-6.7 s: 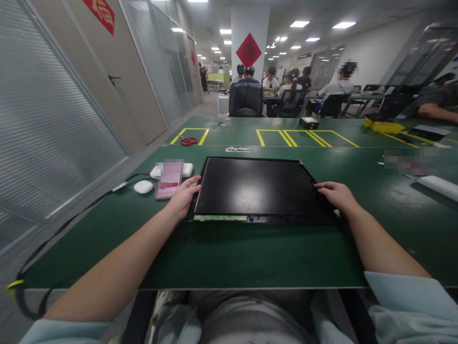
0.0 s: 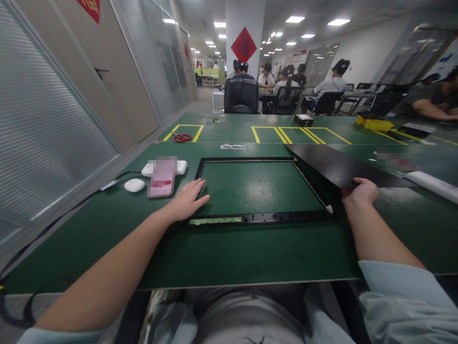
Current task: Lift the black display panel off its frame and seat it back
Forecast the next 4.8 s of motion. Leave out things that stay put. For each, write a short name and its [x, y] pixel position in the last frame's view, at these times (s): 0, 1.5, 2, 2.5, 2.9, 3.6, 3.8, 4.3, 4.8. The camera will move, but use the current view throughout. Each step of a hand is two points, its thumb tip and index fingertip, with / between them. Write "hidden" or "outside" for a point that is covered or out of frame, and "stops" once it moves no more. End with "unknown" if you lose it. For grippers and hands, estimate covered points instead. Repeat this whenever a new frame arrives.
black display panel: [341, 163] [318, 161] [294, 169] [272, 177] [266, 177] [254, 168] [244, 169] [247, 177] [251, 179]
left hand: [209, 196]/[205, 182] [209, 196]/[206, 183] [209, 194]/[202, 178] [198, 180]/[197, 172] [193, 174]/[192, 168] [183, 183]/[176, 155] [180, 186]/[175, 158] [180, 189]/[178, 163] [191, 194]/[186, 172]
right hand: [350, 181]/[360, 180] [334, 178]/[339, 172] unknown

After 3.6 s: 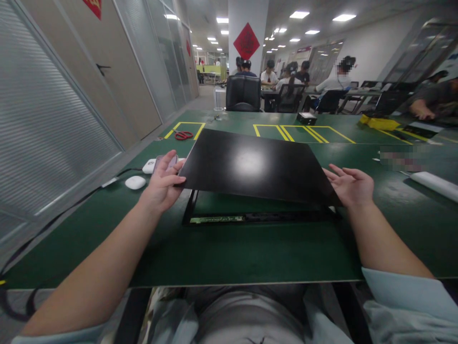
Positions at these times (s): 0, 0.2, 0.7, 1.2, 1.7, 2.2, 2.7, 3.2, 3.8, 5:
black display panel: [256, 166] [246, 168] [249, 175] [253, 178] [255, 179] stops
left hand: [184, 181]/[177, 152] [180, 184]/[176, 155] [181, 186]/[179, 160] [192, 192]/[187, 169] [198, 196]/[193, 175] [199, 197]/[194, 176] [199, 198]/[195, 179] [200, 195]/[195, 179] stops
right hand: [339, 170]/[335, 164] [332, 171]/[328, 165] [324, 174]/[319, 169] [327, 173]/[320, 169] [326, 173]/[316, 169] [325, 174]/[315, 170] [325, 173]/[315, 169] [325, 173]/[316, 169] [326, 176]/[326, 173] [310, 188]/[308, 183]

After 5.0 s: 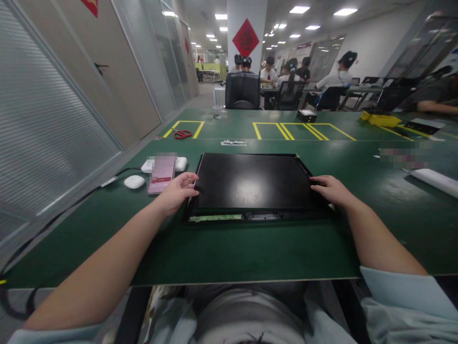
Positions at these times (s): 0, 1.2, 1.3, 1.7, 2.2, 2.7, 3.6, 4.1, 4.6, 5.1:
left hand: [200, 195]/[197, 180] [204, 195]/[200, 180] [204, 196]/[200, 180] stops

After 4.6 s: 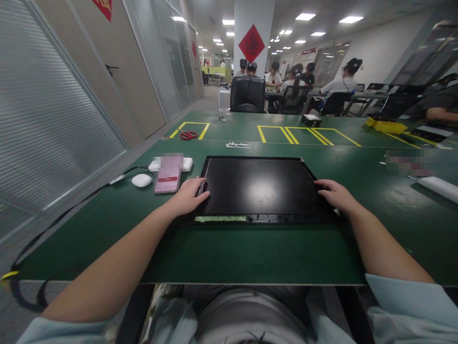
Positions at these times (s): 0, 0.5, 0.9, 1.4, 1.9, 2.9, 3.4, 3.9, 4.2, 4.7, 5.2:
black display panel: [260, 185] [259, 186] [259, 186] [259, 186] [256, 184] [258, 185] [259, 183] [258, 179] [259, 180] [260, 179] [261, 174]
left hand: [209, 193]/[207, 182] [209, 194]/[208, 184] [203, 190]/[207, 182] [201, 190]/[207, 182] [200, 184]/[202, 172] [208, 184]/[203, 176] [206, 184]/[209, 174] unknown
right hand: [318, 191]/[312, 184] [319, 191]/[312, 185] [318, 190]/[311, 186] [317, 190]/[310, 186] [317, 188]/[311, 183] [317, 189]/[311, 185] [316, 190]/[310, 185] [317, 190]/[311, 186] [316, 190]/[311, 185] [316, 185]/[314, 179] [318, 180]/[316, 181]

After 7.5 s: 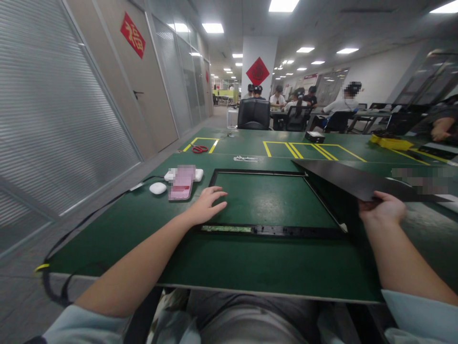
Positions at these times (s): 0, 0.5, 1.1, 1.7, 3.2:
black display panel: [361, 180] [355, 180] [349, 181] [347, 180] hidden
left hand: [225, 204]/[227, 196] [227, 208]/[228, 201] [226, 211]/[229, 201] [226, 211]/[228, 202] [224, 198]/[222, 184]

